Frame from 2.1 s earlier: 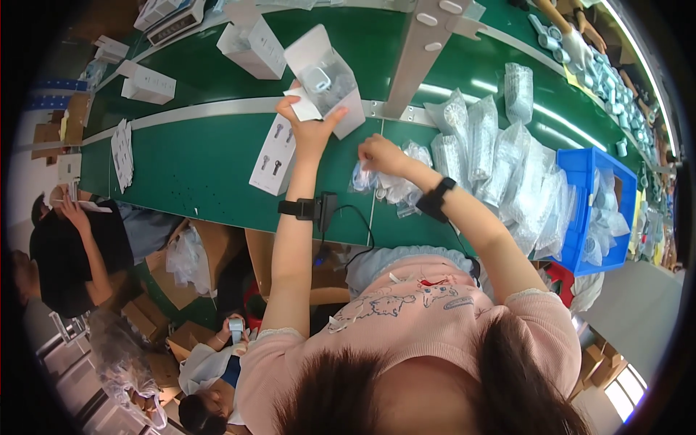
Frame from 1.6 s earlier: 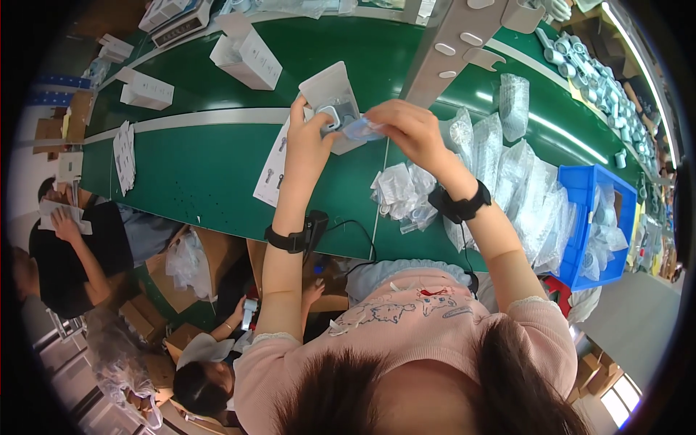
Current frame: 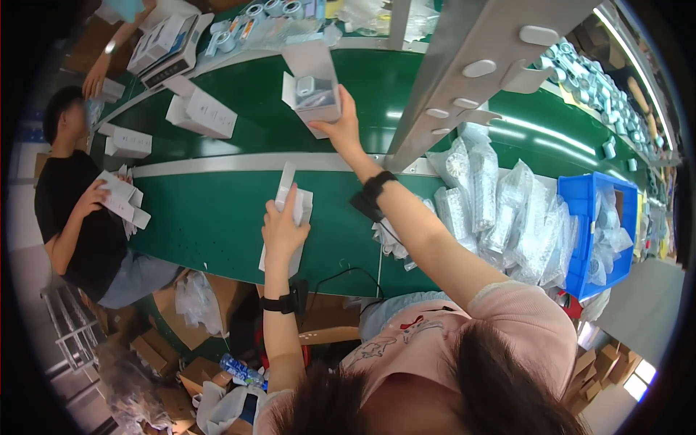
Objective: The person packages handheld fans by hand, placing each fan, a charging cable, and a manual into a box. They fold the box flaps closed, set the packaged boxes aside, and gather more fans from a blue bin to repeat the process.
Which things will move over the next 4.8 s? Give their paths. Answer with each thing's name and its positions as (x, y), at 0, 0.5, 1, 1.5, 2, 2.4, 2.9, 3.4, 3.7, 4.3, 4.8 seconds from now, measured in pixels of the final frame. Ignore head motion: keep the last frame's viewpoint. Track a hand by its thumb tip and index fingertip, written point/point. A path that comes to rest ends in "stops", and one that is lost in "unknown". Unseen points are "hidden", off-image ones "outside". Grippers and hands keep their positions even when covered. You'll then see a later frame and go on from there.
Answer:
white fan box: (313, 92) (288, 110) stops
white fan box: (288, 223) (323, 209) (361, 184) (327, 171) (337, 210) (336, 221) (337, 232) (327, 228) (326, 229) (315, 228) (289, 197)
white fan box: (120, 199) (120, 199) (120, 199) (120, 199) (120, 199) (120, 199) (120, 199) (120, 199) (120, 199) (120, 199) (257, 210)
bubble-wrapped handheld fan: (309, 87) (279, 109) (279, 109) (279, 109) (279, 109) hidden hidden hidden hidden hidden hidden
bubble-wrapped handheld fan: (474, 133) (455, 126) (482, 131) (356, 227) (365, 200) (347, 223) (344, 226) hidden hidden hidden (304, 182)
small clear accessory bag: (316, 100) (297, 111) hidden hidden hidden hidden hidden hidden hidden hidden hidden
small clear accessory bag: hidden (393, 224) (393, 224) hidden hidden hidden (395, 228) (339, 226) (337, 223) (330, 207) hidden
left hand: (301, 223)/(287, 189) (333, 228)/(311, 195) (372, 210)/(338, 195) (364, 205)/(332, 198) (369, 215)/(324, 216) (363, 222)/(321, 224) (347, 236)/(326, 217) (319, 214)/(309, 214) (323, 215)/(315, 213) (309, 214)/(303, 213) (250, 213)/(246, 187)
right hand: (312, 128)/(341, 90) (448, 112)/(460, 101) (491, 103)/(498, 90) (349, 199)/(366, 189) (369, 186)/(396, 154) (354, 217)/(351, 194) (401, 215)/(395, 207) (357, 228)/(343, 226) (363, 229)/(347, 227) (355, 240)/(346, 230) (325, 211)/(321, 152)

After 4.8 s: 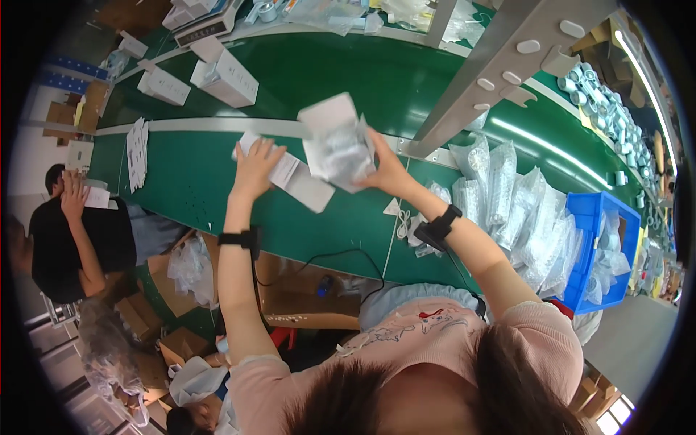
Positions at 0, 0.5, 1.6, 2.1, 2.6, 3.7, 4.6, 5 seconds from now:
white fan box: (339, 147) (249, 69) stops
white fan box: (283, 171) (348, 190) (397, 164) (379, 163) (376, 174) (382, 188) (366, 63) (335, 69)
white fan box: hidden (311, 150) (311, 150) (311, 150) (311, 150) (311, 150) (349, 184) (352, 192)
bubble-wrapped handheld fan: (341, 147) (350, 73) (350, 73) hidden hidden hidden hidden hidden
bubble-wrapped handheld fan: hidden hidden (517, 135) (477, 187) (412, 203) (393, 199) (370, 60) (340, 56)
bubble-wrapped handheld fan: hidden hidden hidden hidden hidden (540, 131) (540, 131) (521, 121)
small clear accessory bag: hidden hidden (445, 199) (445, 199) (445, 199) (384, 196) hidden hidden
left hand: (274, 173)/(276, 145) (346, 203)/(322, 175) (401, 195)/(375, 159) (406, 188)/(364, 177) (400, 195)/(358, 193) (362, 187)/(355, 191) (349, 197)/(338, 157) (379, 189)/(372, 153)
right hand: (355, 180)/(362, 123) (362, 141)/(381, 102) (534, 110)/(525, 102) (431, 139)/(477, 131) (400, 200)/(400, 180) (398, 222)/(388, 205) (359, 110)/(391, 71) (514, 117)/(525, 105)

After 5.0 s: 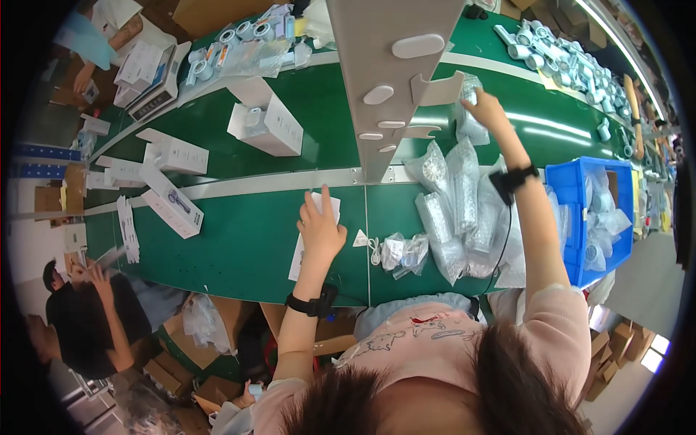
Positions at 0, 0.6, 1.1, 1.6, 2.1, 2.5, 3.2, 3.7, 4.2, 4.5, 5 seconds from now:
white fan box: (315, 234) (360, 250) (344, 246) (288, 213) (308, 225) (305, 220) (287, 238) (271, 247) (243, 103) (215, 127) (215, 127)
white fan box: hidden hidden hidden hidden hidden hidden (131, 258) (131, 258) (131, 258) (131, 258) (152, 238)
bubble-wrapped handheld fan: (471, 109) (450, 195) (386, 275) (298, 228) (314, 237) (302, 226) (280, 236) (269, 247) (248, 92) (221, 115) (221, 115)
small clear accessory bag: (393, 250) (393, 250) (393, 250) (393, 250) (390, 252) (317, 232) (315, 223) hidden hidden hidden hidden
left hand: (339, 225)/(322, 194) (371, 264)/(337, 230) (373, 244)/(324, 241) (328, 213)/(274, 225) (328, 236)/(308, 228) (304, 224)/(298, 224) (303, 226)/(300, 228) (189, 227)/(180, 229) (213, 253)/(205, 256) (200, 279)/(197, 285) (179, 248)/(159, 246)
right hand: (463, 106)/(472, 89) (462, 160)/(462, 115) (381, 223)/(431, 177) (384, 228)/(382, 205) (400, 258)/(390, 245) (339, 237)/(318, 225) (332, 234)/(318, 223) (331, 239)/(317, 184) (273, 105)/(300, 61) (289, 127)/(310, 90) (204, 247)/(213, 222)

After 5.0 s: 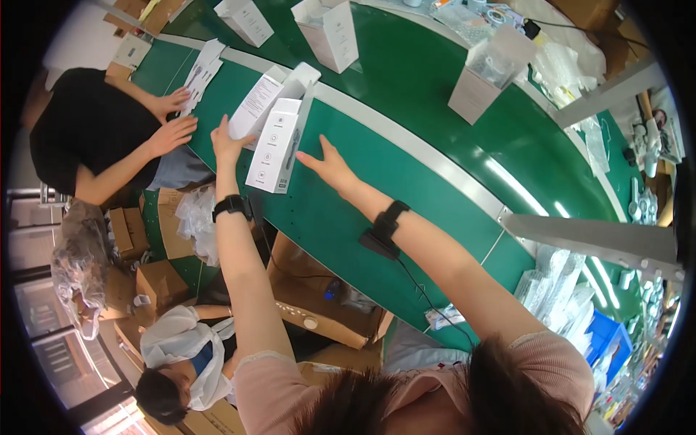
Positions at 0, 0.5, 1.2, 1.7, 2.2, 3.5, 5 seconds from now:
white fan box: (277, 141) (406, 245) (499, 337) (500, 294) (498, 249) (475, 226) (466, 251)
white fan box: (257, 103) (395, 211) stops
bubble-wrapped handheld fan: (555, 256) (555, 256) (555, 256) (539, 239) (559, 213) (528, 249) (463, 271)
small clear accessory bag: (444, 318) (444, 318) (444, 318) (444, 318) (444, 318) (444, 318) (471, 278)
left hand: (252, 134)/(230, 116) (363, 235)/(328, 209) (492, 366)/(517, 287) unknown
right hand: (298, 159)/(322, 139) (395, 240)/(429, 214) (506, 355)/(519, 299) (533, 246)/(550, 226) (538, 231)/(533, 209) (513, 261)/(554, 245) (474, 288)/(479, 277)

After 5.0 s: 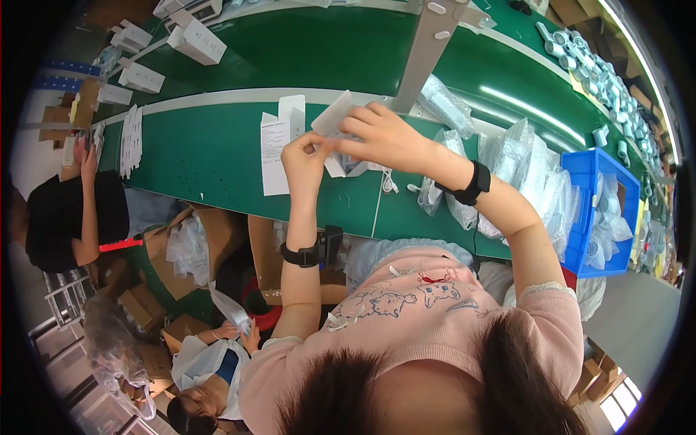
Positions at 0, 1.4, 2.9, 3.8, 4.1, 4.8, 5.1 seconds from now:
white fan box: (343, 139) (220, 53) stops
white fan box: (278, 150) (329, 129) (355, 116) (326, 110) (331, 114) (329, 122) (317, 120)
bubble-wrapped handheld fan: (350, 156) (293, 27) (293, 27) hidden hidden hidden hidden
bubble-wrapped handheld fan: (444, 105) (434, 102) (399, 104) (335, 113) (339, 116) (332, 116) (330, 115)
small clear accessory bag: (428, 196) (428, 196) (428, 196) (428, 199) (408, 141) (335, 132) hidden
left hand: (332, 143)/(329, 145) (337, 140)/(311, 107) (387, 147)/(344, 125) (351, 135)/(312, 121) (336, 135)/(323, 119) (318, 122)/(313, 124) (317, 121)/(312, 126)
right hand: (358, 161)/(354, 148) (446, 123)/(452, 97) (436, 105)/(430, 72) (435, 188)/(423, 179) (417, 155)/(413, 133) (353, 134)/(332, 124) (348, 158)/(334, 133)

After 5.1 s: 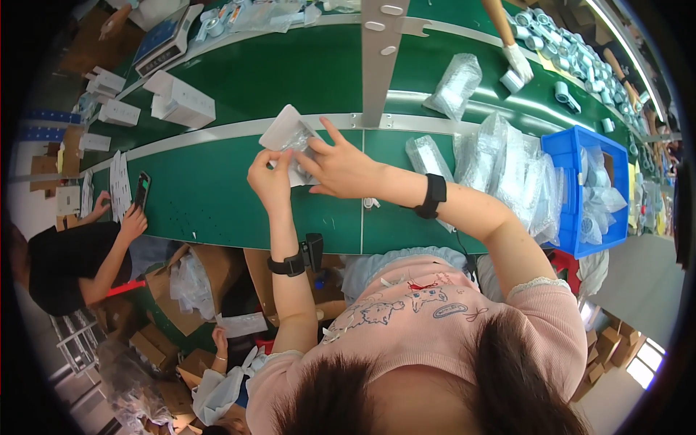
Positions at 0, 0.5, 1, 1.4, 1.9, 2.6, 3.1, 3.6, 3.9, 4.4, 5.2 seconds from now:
white fan box: (291, 147) (285, 55) (243, 61) stops
white fan box: hidden hidden hidden hidden hidden hidden hidden (87, 188) (87, 188) (87, 188) (289, 191)
bubble-wrapped handheld fan: (297, 146) (289, 52) hidden hidden hidden hidden hidden hidden hidden hidden hidden
bubble-wrapped handheld fan: (431, 169) (431, 169) (431, 169) (427, 179) (424, 164) (440, 168) (451, 171) (451, 171) (451, 171) hidden hidden
bubble-wrapped handheld fan: (455, 86) (455, 86) (455, 86) (455, 86) (455, 86) (455, 86) (355, 89) (401, 93) (433, 99) (414, 153) (404, 161)
small clear accessory bag: hidden (477, 220) (477, 220) (465, 218) (462, 225) (353, 162) (330, 168) (330, 168) (328, 161) (385, 177) (385, 177)
coiled white charging cable: hidden (460, 222) (460, 222) (460, 222) (460, 222) (460, 222) (422, 229) (386, 162) (382, 192) stops
left hand: (287, 152)/(283, 158) (274, 51)/(268, 55) (344, 140)/(334, 130) (440, 192)/(435, 167) (430, 174)/(427, 152) (435, 216)/(437, 186) (414, 234)/(420, 229) (388, 179)/(380, 172) (357, 166)/(343, 153) (307, 167)/(292, 148) (292, 187)/(268, 172)
right hand: (321, 184)/(304, 163) (502, 177)/(502, 159) (484, 252)/(485, 238) (452, 232)/(456, 216) (457, 232)/(458, 219) (364, 170)/(359, 149) (390, 79)/(377, 67) (403, 111)/(410, 93) (438, 108)/(444, 104) (418, 165)/(428, 136) (412, 182)/(422, 140)

